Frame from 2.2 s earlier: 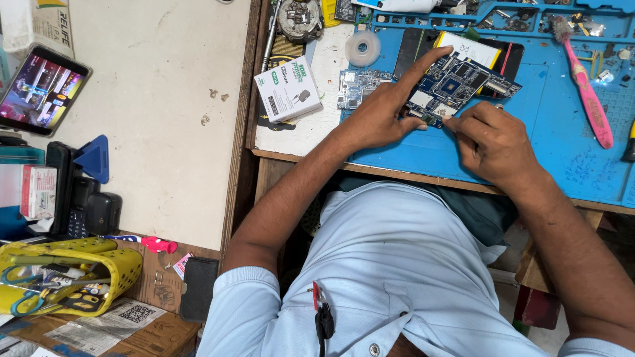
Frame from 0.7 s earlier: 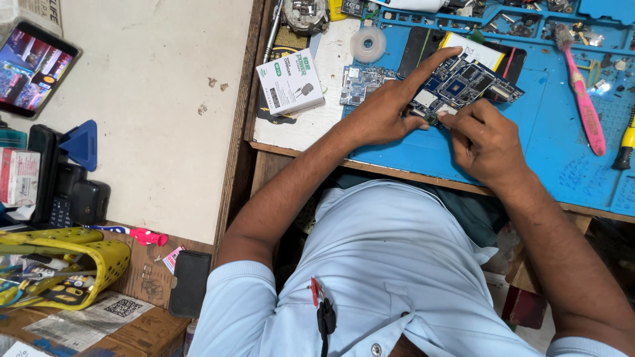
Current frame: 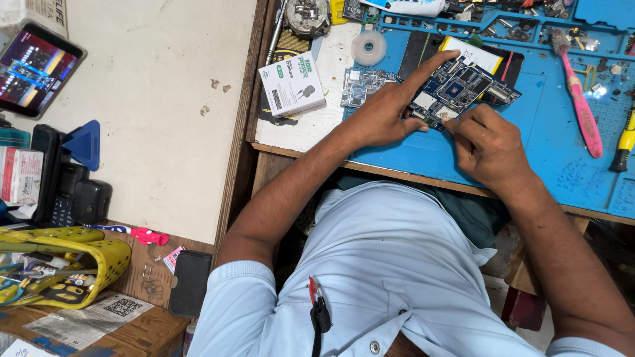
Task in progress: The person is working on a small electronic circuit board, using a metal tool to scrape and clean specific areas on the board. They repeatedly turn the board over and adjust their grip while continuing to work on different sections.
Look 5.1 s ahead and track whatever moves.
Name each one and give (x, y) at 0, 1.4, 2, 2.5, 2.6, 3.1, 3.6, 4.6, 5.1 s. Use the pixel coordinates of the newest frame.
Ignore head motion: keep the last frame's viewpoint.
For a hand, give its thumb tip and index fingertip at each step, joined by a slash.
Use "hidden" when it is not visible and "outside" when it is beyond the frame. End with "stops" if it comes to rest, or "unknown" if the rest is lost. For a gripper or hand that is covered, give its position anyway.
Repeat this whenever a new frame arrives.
dark blue circuit board: (451, 91) (438, 83) (437, 73) (438, 66) (438, 66) (436, 66) (442, 65) (438, 67) (438, 69)
left hand: (433, 130)/(448, 50) (422, 123)/(430, 36) (422, 119)/(427, 25) (418, 112)/(427, 16) (418, 112)/(428, 14) (428, 115)/(431, 13) stops
right hand: (457, 132)/(446, 124) (458, 110)/(458, 110) (461, 106)/(460, 95) (469, 103)/(467, 93) (466, 104)/(465, 96) (468, 105)/(466, 95) (466, 108)/(464, 98) (462, 107)/(460, 96) (458, 106)/(457, 95)

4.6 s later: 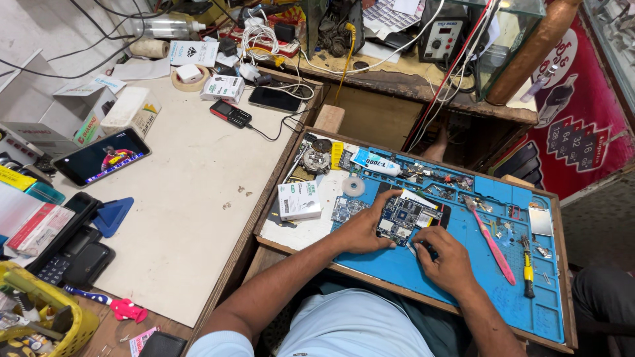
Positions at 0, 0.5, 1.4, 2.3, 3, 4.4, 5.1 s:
dark blue circuit board: (401, 217) (401, 218) (397, 219) (390, 221) (393, 223) (394, 224) (388, 220)
left hand: (393, 247)/(397, 188) (393, 248)/(397, 190) (384, 247)/(392, 191) (382, 252)/(386, 193) (386, 253)/(390, 196) (385, 254)/(389, 196) (381, 250)/(382, 191)
right hand: (417, 247)/(415, 239) (415, 247)/(414, 239) (409, 247)/(408, 240) (402, 246)/(404, 244) (406, 251)/(407, 245) (407, 250)/(408, 244) (403, 243)/(405, 241)

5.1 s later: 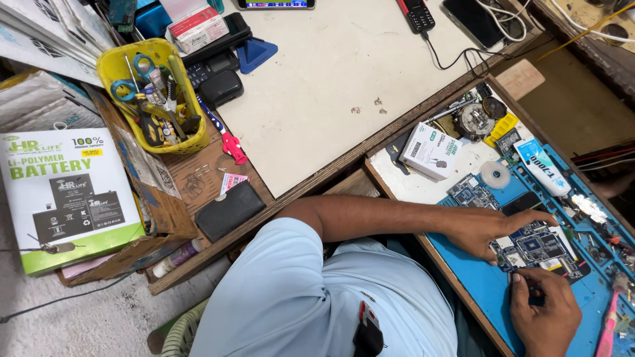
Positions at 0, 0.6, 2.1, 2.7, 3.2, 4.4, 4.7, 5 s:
right hand: (517, 274)/(522, 274) (517, 275)/(520, 276) (514, 274)/(518, 275) (515, 274)/(517, 274) (516, 275)/(517, 275) (520, 277)/(526, 279) (541, 283)/(555, 282) (538, 285)/(536, 279)

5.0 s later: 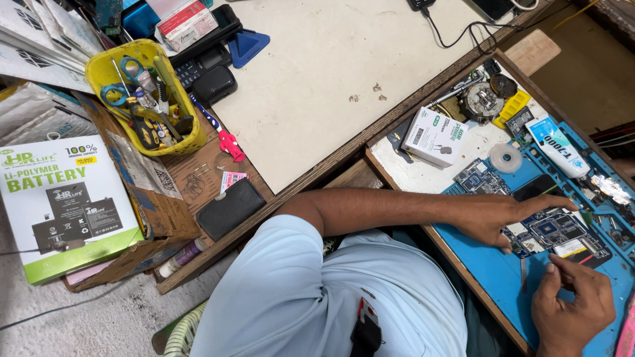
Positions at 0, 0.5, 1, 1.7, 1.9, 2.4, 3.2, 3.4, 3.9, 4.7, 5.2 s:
dark blue circuit board: (545, 229) (545, 229) (545, 232) (543, 229) (546, 230) (557, 221) (559, 229) (559, 233) (559, 235) (546, 230) (534, 233)
left hand: (509, 256)/(572, 200) (510, 256)/(573, 201) (508, 257)/(570, 203) (509, 256)/(571, 200) (510, 258)/(573, 203) (529, 251)/(563, 186) (535, 263)/(555, 192) (535, 266)/(555, 198) (538, 265)/(554, 203) (537, 258)/(541, 199) (534, 250)/(534, 217)
right hand: (557, 273)/(555, 266) (540, 270)/(550, 272) (545, 273)/(551, 278) (550, 277)/(551, 271) (558, 285)/(556, 278) (560, 282)/(569, 280) (550, 275)/(555, 274) (551, 275)/(557, 274) (557, 277)/(564, 277) (550, 278)/(557, 277) (551, 279)/(551, 278)

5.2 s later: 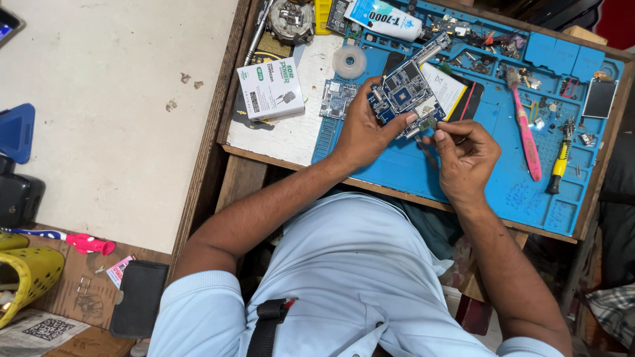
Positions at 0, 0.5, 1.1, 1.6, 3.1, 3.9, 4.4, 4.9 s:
dark blue circuit board: (404, 98) (406, 102) (405, 98) (407, 100) (402, 85) (400, 105) (403, 97) (401, 98)
left hand: (412, 115)/(396, 80) (413, 119)/(399, 87) (412, 116)/(398, 86) (414, 117)/(397, 83) (398, 104)/(401, 72) (418, 120)/(405, 51) (421, 113)/(386, 19) (420, 117)/(411, 35)
right hand: (441, 129)/(441, 128) (436, 131)/(438, 131) (443, 126)/(445, 123) (440, 127)/(433, 135) (434, 112)/(436, 104) (427, 118)/(434, 108) (441, 115)/(442, 109) (436, 113)/(439, 108)

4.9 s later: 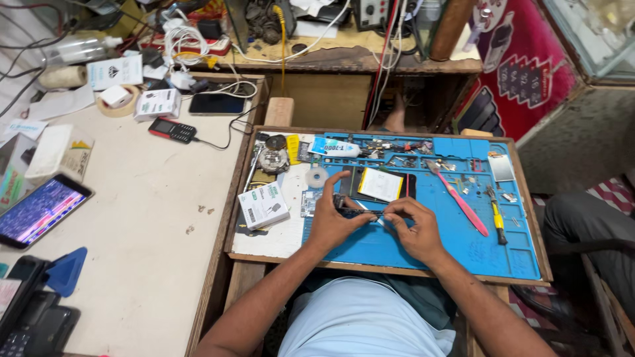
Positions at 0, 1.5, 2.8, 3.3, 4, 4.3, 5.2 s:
left hand: (372, 219)/(348, 172) (371, 219)/(353, 190) (373, 219)/(355, 196) (372, 218)/(356, 204) (368, 214)/(351, 201) (369, 218)/(349, 202) (369, 218)/(347, 209)

